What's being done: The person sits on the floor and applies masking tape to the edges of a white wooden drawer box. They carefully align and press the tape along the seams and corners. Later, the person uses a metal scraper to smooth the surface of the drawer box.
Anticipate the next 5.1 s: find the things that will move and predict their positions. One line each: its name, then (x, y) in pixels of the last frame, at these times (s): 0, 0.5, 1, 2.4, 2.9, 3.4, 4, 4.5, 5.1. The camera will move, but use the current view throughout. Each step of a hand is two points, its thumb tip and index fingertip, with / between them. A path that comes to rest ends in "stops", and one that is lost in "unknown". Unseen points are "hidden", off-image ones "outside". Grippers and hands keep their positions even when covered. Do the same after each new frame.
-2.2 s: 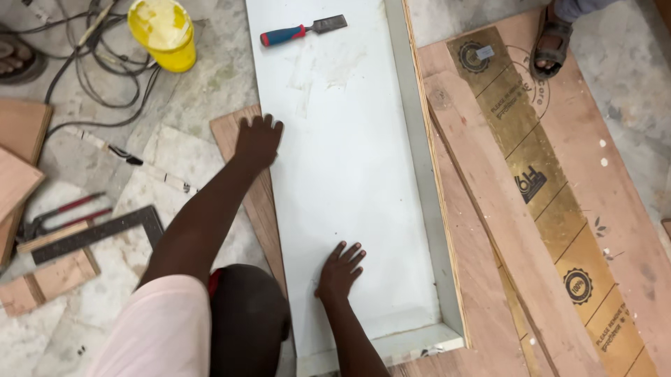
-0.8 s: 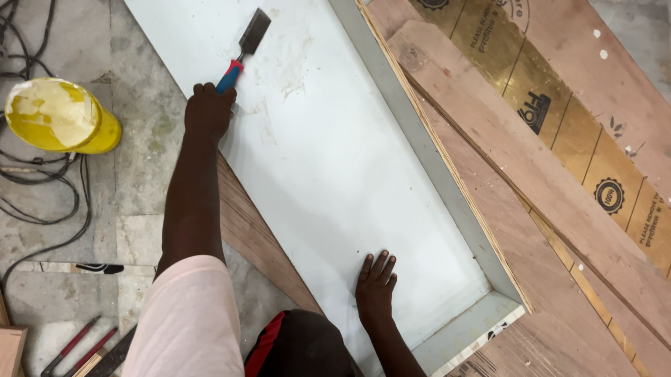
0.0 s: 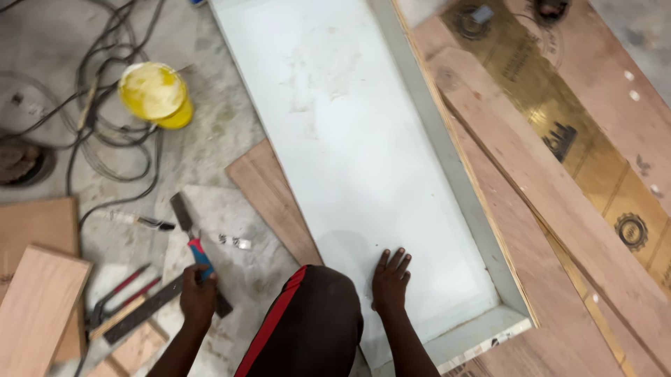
chisel with blue and red handle: (194, 241) (188, 216) stops
left hand: (214, 276)/(206, 268) (217, 259)/(214, 255) (291, 222)/(282, 220) (409, 331)/(411, 324) (387, 334)/(390, 320) (388, 342)/(393, 324) (391, 334)/(393, 326) (398, 338)/(399, 329) (396, 343)/(399, 334)
right hand: (376, 303)/(389, 253) (376, 300)/(394, 248) (386, 279)/(401, 241) (436, 322)/(437, 324) (446, 319)/(451, 316) (480, 292)/(512, 296) (506, 294)/(512, 296) (519, 298)/(519, 297) (482, 311)/(498, 304)

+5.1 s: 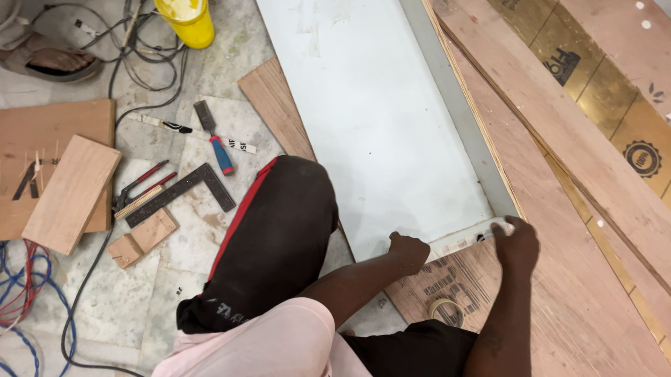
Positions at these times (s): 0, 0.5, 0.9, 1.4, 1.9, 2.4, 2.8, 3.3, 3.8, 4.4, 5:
chisel with blue and red handle: (214, 138) (214, 138) (214, 138) (214, 138) (214, 138) (214, 138) (214, 138) (214, 138) (214, 138) (214, 138) (236, 162)
left hand: (412, 267)/(414, 260) (413, 266)/(414, 261) (418, 261)/(418, 257) (423, 272)/(419, 260) (423, 271)/(422, 256) (424, 273)/(424, 258) (420, 274)/(423, 259) (429, 289)/(429, 269) (450, 319)/(455, 292) (438, 181)/(440, 155) (253, 174)/(236, 171)
right hand: (494, 224)/(508, 218) (448, 256)/(465, 241) (440, 243)/(477, 240) (443, 243)/(473, 247) (445, 244)/(478, 247) (442, 238)/(449, 250) (440, 245)/(441, 249) (446, 255)/(449, 260) (471, 279)/(474, 283) (492, 257)/(523, 249) (376, 213)/(394, 202)

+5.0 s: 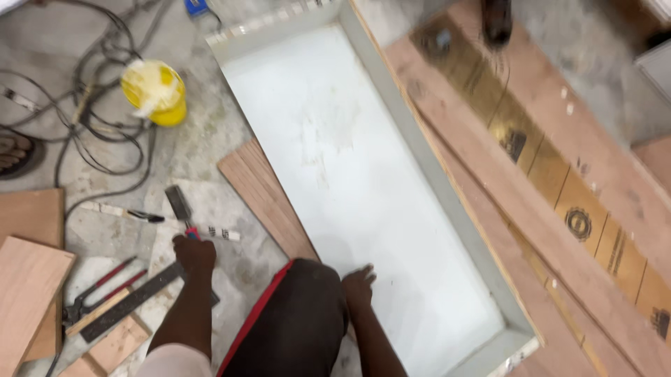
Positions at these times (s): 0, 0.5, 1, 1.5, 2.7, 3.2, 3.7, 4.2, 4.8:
chisel with blue and red handle: (190, 228) (215, 163) (248, 320) (289, 288) (254, 216) (258, 209) (258, 204) (259, 203) (266, 205)
left hand: (209, 239)/(189, 236) (245, 156)/(239, 160) (307, 197)/(296, 189) (212, 198)/(202, 176) (283, 239)/(256, 216) (284, 236)/(255, 215) (283, 236)/(257, 217) (278, 230)/(251, 209) (285, 232)/(258, 212)
right hand: (342, 282)/(360, 269) (331, 258)/(344, 259) (300, 220)/(309, 185) (300, 243)/(310, 213) (300, 263)/(290, 240) (302, 256)/(288, 234) (300, 252)/(288, 231) (298, 251)/(284, 229) (304, 253)/(291, 232)

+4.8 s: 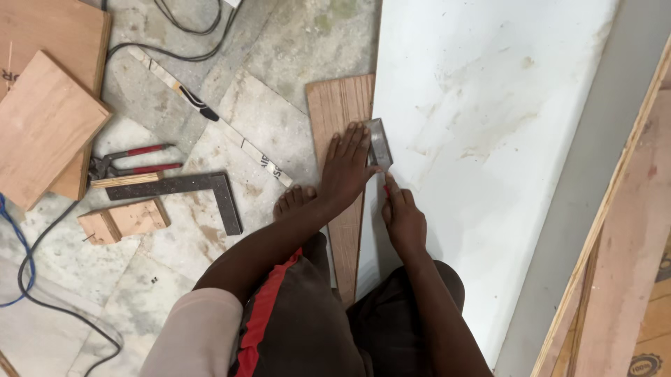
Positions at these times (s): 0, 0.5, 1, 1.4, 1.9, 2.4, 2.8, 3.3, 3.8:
chisel with blue and red handle: (386, 178) (385, 180) (382, 163) (388, 171) (389, 157) (393, 160) (394, 164) (400, 160) (397, 193)
left hand: (382, 169)/(366, 127) (381, 164)/(367, 124) (380, 158)/(379, 119) (386, 159)/(380, 122) (384, 157)/(375, 119) (388, 154)/(374, 115) (386, 158)/(377, 120) (389, 156)/(379, 116) (378, 158)/(366, 142)
right hand: (389, 203)/(389, 173) (385, 208)/(388, 176) (376, 189)/(388, 156) (383, 200)/(393, 162) (387, 187)/(393, 151) (393, 188)/(395, 150) (396, 194)/(398, 156) (399, 179)/(400, 150) (393, 199)/(396, 186)

